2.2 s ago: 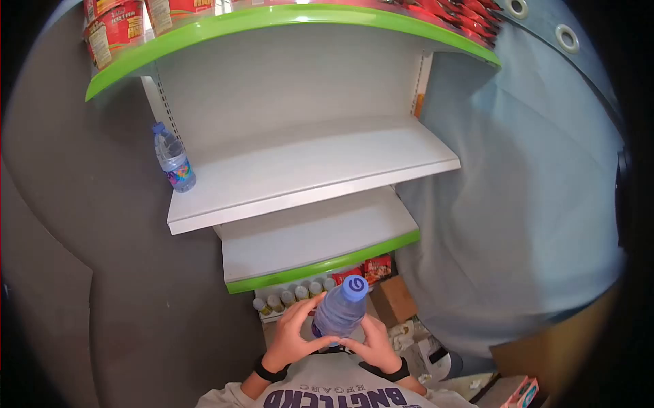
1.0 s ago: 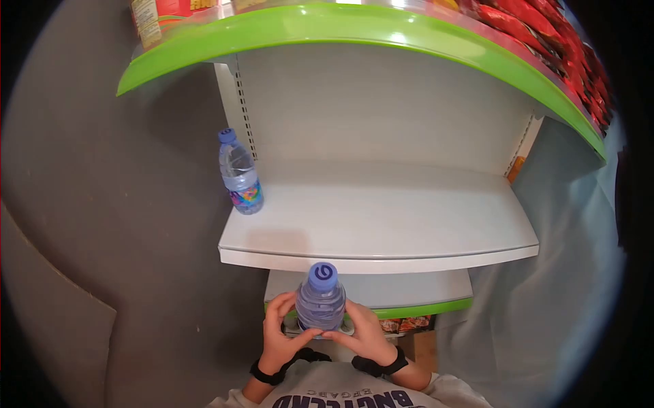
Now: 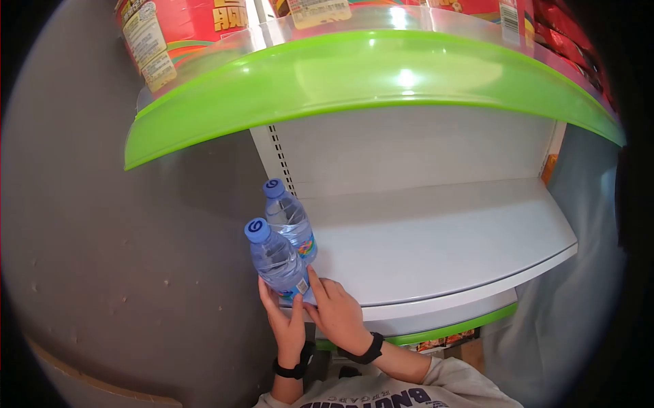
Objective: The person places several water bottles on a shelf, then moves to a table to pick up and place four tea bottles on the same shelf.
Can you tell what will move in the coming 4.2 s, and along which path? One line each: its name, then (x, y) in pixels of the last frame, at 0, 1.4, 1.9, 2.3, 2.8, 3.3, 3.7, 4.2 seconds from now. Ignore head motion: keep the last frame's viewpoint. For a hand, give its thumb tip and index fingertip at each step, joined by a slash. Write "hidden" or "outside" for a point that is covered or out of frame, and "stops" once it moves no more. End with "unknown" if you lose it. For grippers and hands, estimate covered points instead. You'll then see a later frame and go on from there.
left hand: (299, 297)/(262, 274) (492, 376)/(498, 377) unknown
right hand: (307, 306)/(313, 267) outside unknown

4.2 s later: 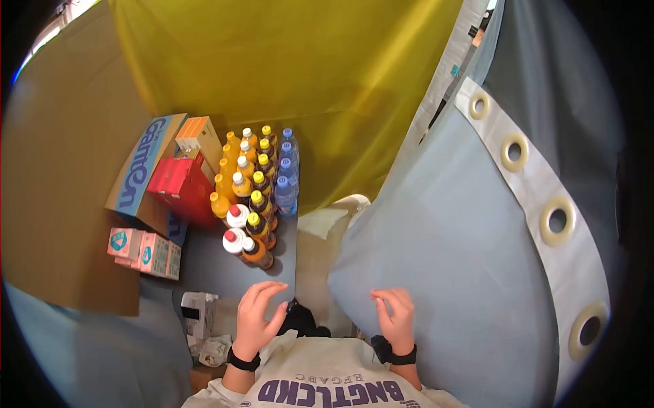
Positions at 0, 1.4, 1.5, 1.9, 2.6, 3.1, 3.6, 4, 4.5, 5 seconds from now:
clear water bottle with blue cap: (285, 197) (284, 196) (286, 199) (300, 190) (276, 254) (276, 383) outside outside outside outside
left hand: (284, 304)/(284, 287) (296, 204)/(282, 195) (299, 200)/(283, 194) (313, 200)/(283, 189) (297, 255)/(248, 260) (302, 391)/(250, 406) outside outside unknown
right hand: (378, 298)/(374, 295) (290, 195)/(282, 183) (294, 198)/(284, 188) (301, 179)/(287, 170) (306, 252)/(266, 251) (312, 366)/(264, 377) outside outside outside outside

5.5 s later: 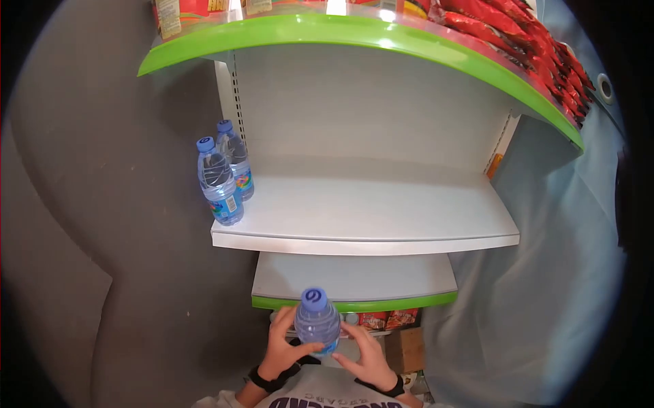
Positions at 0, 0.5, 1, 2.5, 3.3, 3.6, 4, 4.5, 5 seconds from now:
clear water bottle with blue cap: (317, 322) (275, 235) (274, 185) (265, 164) (265, 164) hidden hidden hidden hidden
left hand: (324, 346)/(305, 306) (281, 261)/(264, 219) (271, 224)/(248, 191) (295, 228)/(285, 194) (454, 323)/(460, 298) (492, 368)/(507, 353) outside outside unknown
right hand: (331, 355)/(341, 324) (282, 271)/(300, 233) (271, 226)/(292, 197) (335, 248)/(336, 232) outside outside outside outside outside

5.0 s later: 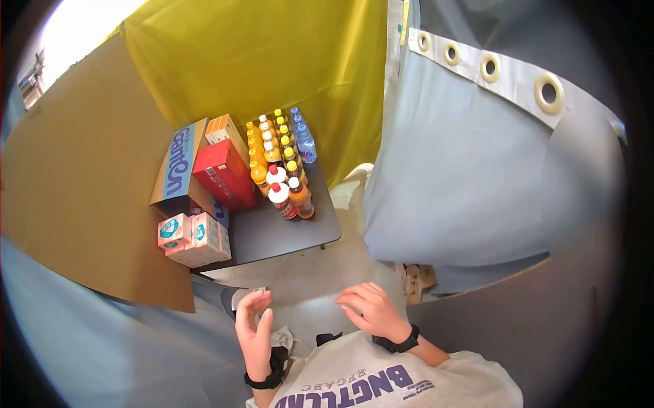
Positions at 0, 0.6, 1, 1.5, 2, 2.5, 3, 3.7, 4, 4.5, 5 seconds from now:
clear water bottle with blue cap: (307, 145) (307, 145) (307, 145) (307, 145) (307, 145) (307, 145) (309, 146) (314, 133) (312, 136) (334, 190) (392, 296)
left hand: (271, 312)/(261, 292) (358, 229)/(348, 212) (355, 194)/(347, 180) (310, 144)/(304, 132) (285, 158)/(277, 152) (303, 134)/(294, 134) (322, 138)/(314, 147) (327, 128)/(304, 134) (325, 127)/(294, 131) (355, 172)/(310, 186) (416, 272)/(382, 315)
right hand: (346, 307)/(342, 301) (427, 220)/(424, 215) (419, 193)/(416, 189) (379, 142)/(376, 138) (328, 136)/(325, 132) (310, 134)/(306, 124) (310, 141)/(304, 133) (314, 117)/(302, 113) (328, 130)/(294, 128) (346, 182)/(311, 192) (407, 273)/(373, 308)

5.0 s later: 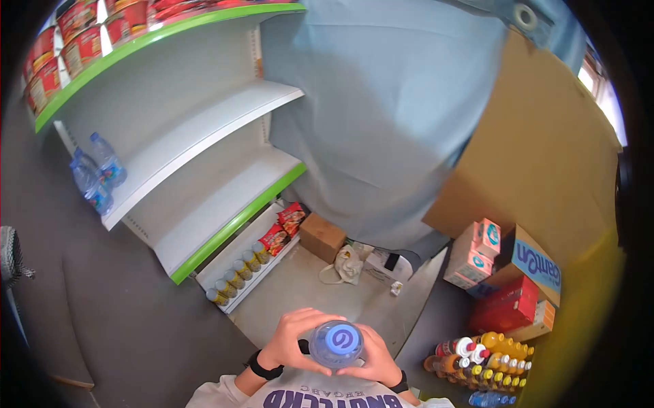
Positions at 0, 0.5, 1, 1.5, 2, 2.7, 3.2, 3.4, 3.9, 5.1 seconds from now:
clear water bottle with blue cap: (336, 344) (253, 304) (226, 240) (219, 213) (168, 179) (107, 172) (108, 170) (107, 170) (107, 170) hidden
left hand: (336, 370)/(342, 319) (262, 324)/(240, 280) (238, 251)/(210, 221) (234, 224)/(202, 204) (176, 205)/(155, 197) (129, 190)/(111, 192) (137, 191)/(113, 187) (133, 191)/(116, 189) (171, 176)/(164, 165) (380, 202)/(385, 192)
right hand: (333, 371)/(343, 327) (267, 329)/(257, 286) (245, 264)/(228, 230) (238, 237)/(224, 209) (176, 197)/(174, 177) (121, 191)/(121, 169) (125, 188)/(122, 166) (131, 174)/(129, 158) (187, 164)/(185, 159) (402, 245)/(405, 240)

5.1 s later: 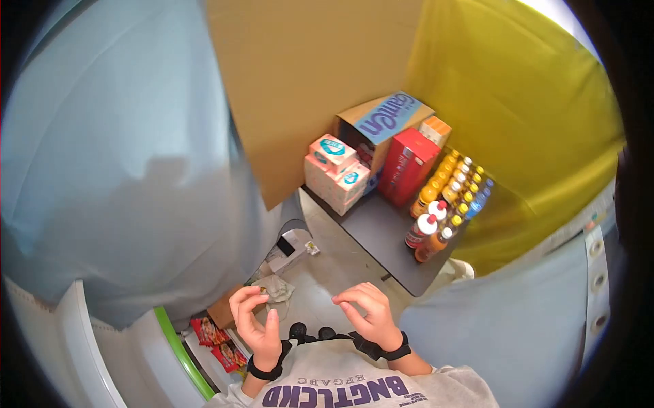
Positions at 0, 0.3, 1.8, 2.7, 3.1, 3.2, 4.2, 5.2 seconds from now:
left hand: (275, 312)/(264, 300) (278, 292)/(274, 277) (447, 314)/(456, 301) (510, 305)/(518, 295) (515, 245)/(519, 235) (513, 243)/(517, 233) (506, 200)/(502, 190) (503, 197)/(492, 180)
right hand: (341, 304)/(338, 300) (351, 306)/(348, 301) (475, 344)/(475, 340) (520, 346)/(521, 343) (538, 284)/(537, 281) (537, 281)/(536, 278) (493, 188)/(492, 182) (514, 181)/(512, 171)

